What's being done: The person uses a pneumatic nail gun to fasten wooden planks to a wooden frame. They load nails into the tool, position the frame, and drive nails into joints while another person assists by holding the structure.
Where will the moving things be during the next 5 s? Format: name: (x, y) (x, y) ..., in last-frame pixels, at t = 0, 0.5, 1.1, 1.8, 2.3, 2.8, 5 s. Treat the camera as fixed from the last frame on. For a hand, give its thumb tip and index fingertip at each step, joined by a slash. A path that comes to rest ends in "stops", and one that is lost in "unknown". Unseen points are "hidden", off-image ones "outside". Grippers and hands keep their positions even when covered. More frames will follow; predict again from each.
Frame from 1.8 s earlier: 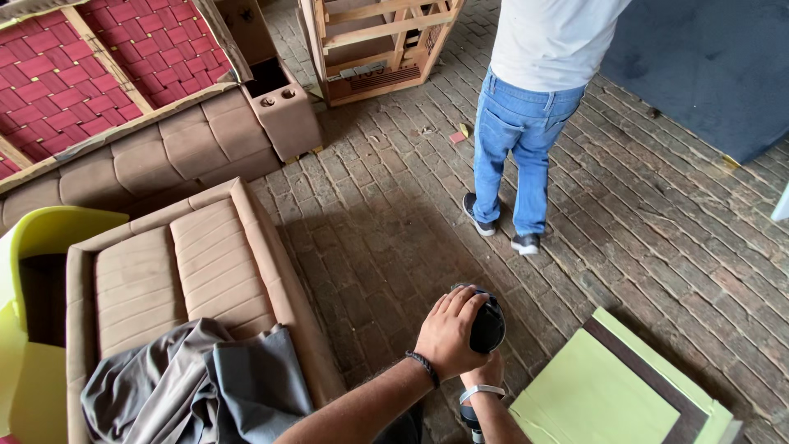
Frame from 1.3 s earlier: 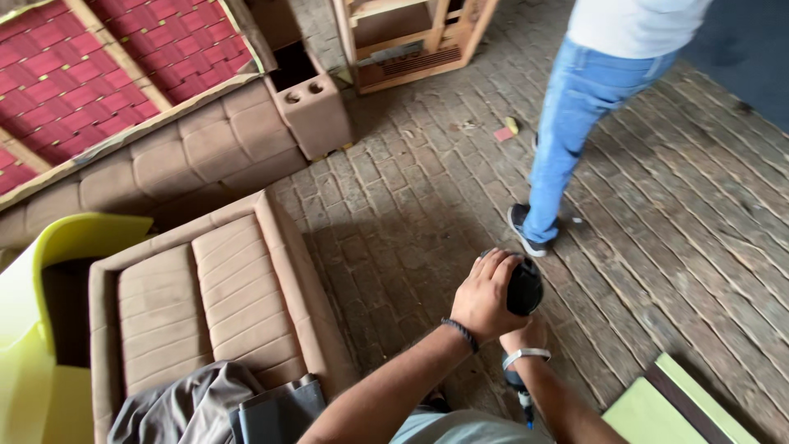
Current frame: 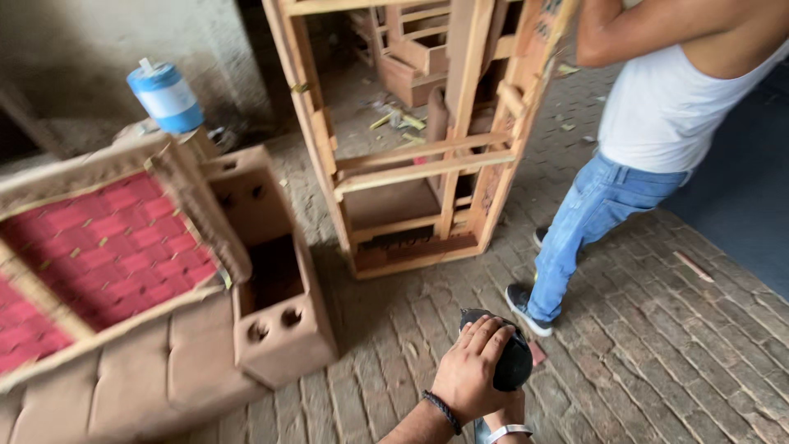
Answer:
black pneumatic nail gun: (509, 360) (515, 224) (500, 167) (496, 168) (483, 177) (479, 175) (454, 177)
left hand: (514, 389)/(511, 330) (524, 226)/(540, 187) (479, 103)/(476, 83) (517, 72)/(510, 61) (520, 71)/(514, 57) (517, 75)/(498, 85) unknown
right hand: (473, 379)/(486, 368) (511, 231)/(514, 231) (499, 167)/(497, 170) (496, 166)/(494, 168) (482, 176)/(481, 179) (479, 173)/(479, 176) (455, 178)/(452, 180)

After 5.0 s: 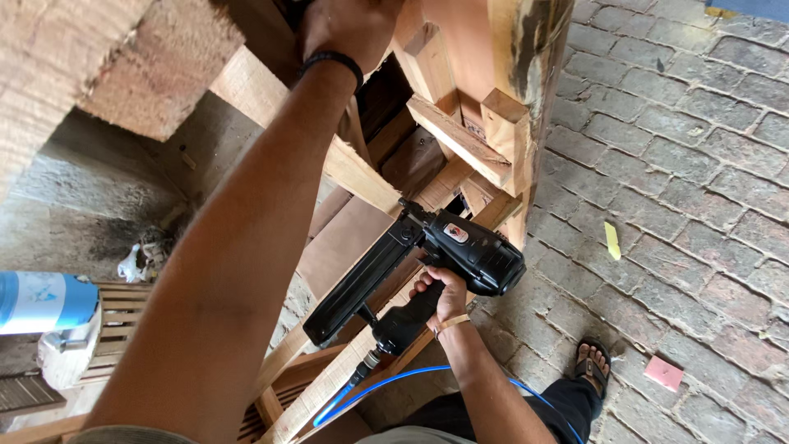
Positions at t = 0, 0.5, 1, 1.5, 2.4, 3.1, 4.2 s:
black pneumatic nail gun: (429, 265) (441, 262) (431, 262) (467, 248) (449, 226) (483, 273) (475, 155)
right hand: (433, 268)/(429, 271) (449, 266)/(437, 256) (436, 270)/(424, 263) (471, 254)/(468, 255) (477, 217)/(472, 221) (483, 282)/(477, 284) (439, 161)/(455, 111)

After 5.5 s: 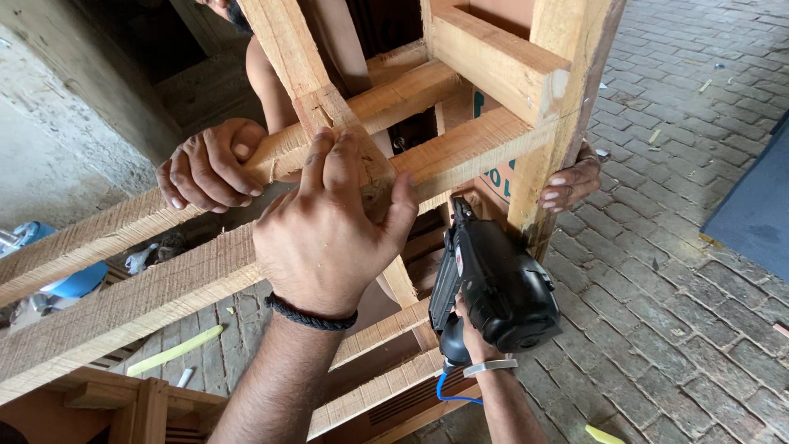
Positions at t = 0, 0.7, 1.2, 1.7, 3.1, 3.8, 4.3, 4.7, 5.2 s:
black pneumatic nail gun: (491, 286) (497, 291) (456, 324) (448, 316) (496, 368) (561, 411) (568, 424) (567, 417) (553, 414)
left hand: (402, 170)/(339, 138) (402, 176)/(340, 141) (406, 189)/(336, 152) (401, 196)/(338, 155) (393, 347)/(410, 312) outside (507, 414)/(519, 364) (505, 398)/(511, 361) (494, 401)/(491, 359)
right hand: (456, 294)/(466, 281) (462, 301)/(468, 299) (425, 344)/(428, 340) (418, 335)/(422, 334) (491, 397)/(470, 367) (560, 435)/(534, 402) outside/(534, 404) outside/(533, 409) outside/(518, 405)

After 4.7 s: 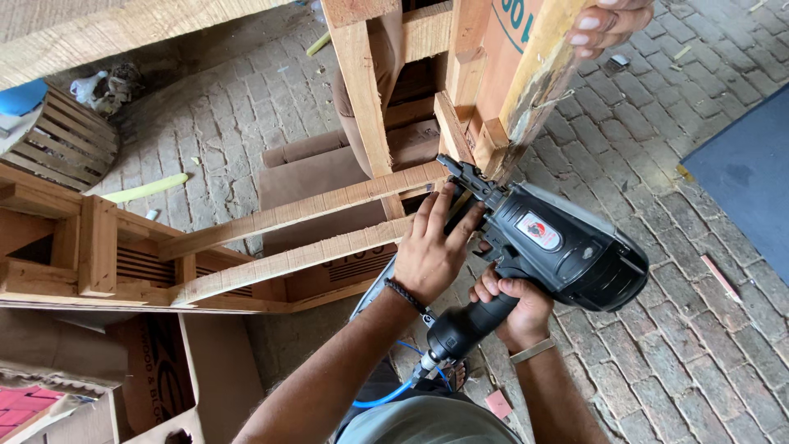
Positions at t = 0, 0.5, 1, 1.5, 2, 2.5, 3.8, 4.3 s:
black pneumatic nail gun: (518, 257) (506, 253) (452, 235) (370, 297) outside outside hidden hidden
left hand: (466, 237)/(482, 201) (454, 238)/(463, 198) (384, 231)/(374, 218) (316, 336)/(298, 328) outside outside unknown
right hand: (509, 284)/(488, 251) (499, 281)/(475, 247) (460, 257)/(432, 232) (380, 302)/(355, 300) outside outside unknown

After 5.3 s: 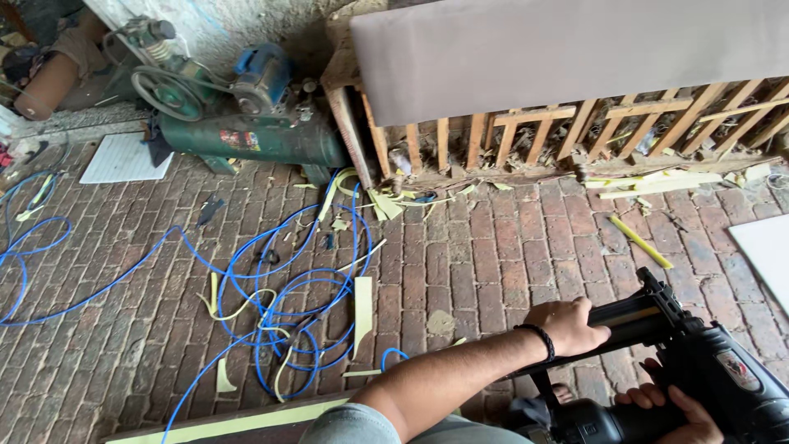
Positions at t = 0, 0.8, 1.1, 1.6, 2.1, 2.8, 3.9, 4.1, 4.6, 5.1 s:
black pneumatic nail gun: (684, 370) outside outside outside outside outside outside outside outside outside
left hand: (604, 336)/(581, 313) outside outside outside outside outside outside outside outside outside
right hand: (678, 388)/(651, 366) outside outside outside outside outside outside outside outside outside

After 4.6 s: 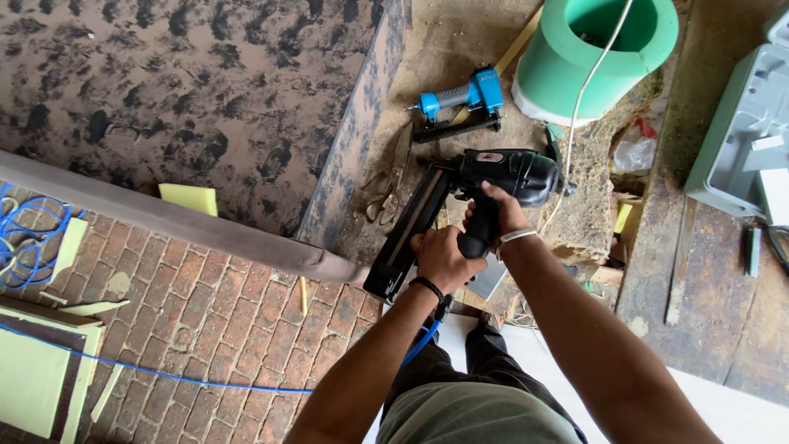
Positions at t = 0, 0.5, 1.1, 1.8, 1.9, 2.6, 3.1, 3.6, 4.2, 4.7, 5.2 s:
black pneumatic nail gun: (471, 197) (547, 145) (532, 125) (532, 126) (537, 124) (556, 212) (500, 210) (511, 213) (531, 213) stops
small metal hex key: hidden hidden hidden hidden hidden outside outside outside outside outside (755, 177)
left hand: (481, 266)/(465, 248) (493, 252)/(474, 207) (447, 240)/(440, 218) (445, 232)/(442, 218) (445, 230)/(443, 216) (442, 235)/(436, 246) (421, 251)/(411, 246) (524, 268)/(530, 240) (672, 298)/(679, 291) (603, 300)/(607, 296) (609, 277)/(606, 275)
right hand: (485, 186)/(479, 198) (499, 184)/(503, 179) (505, 150)/(511, 142) (505, 148)/(506, 147) (510, 152)/(517, 141) (568, 228)/(562, 228) (494, 230)/(522, 222) (528, 256)/(536, 243) (782, 293)/(774, 286) outside (722, 187)/(732, 185)

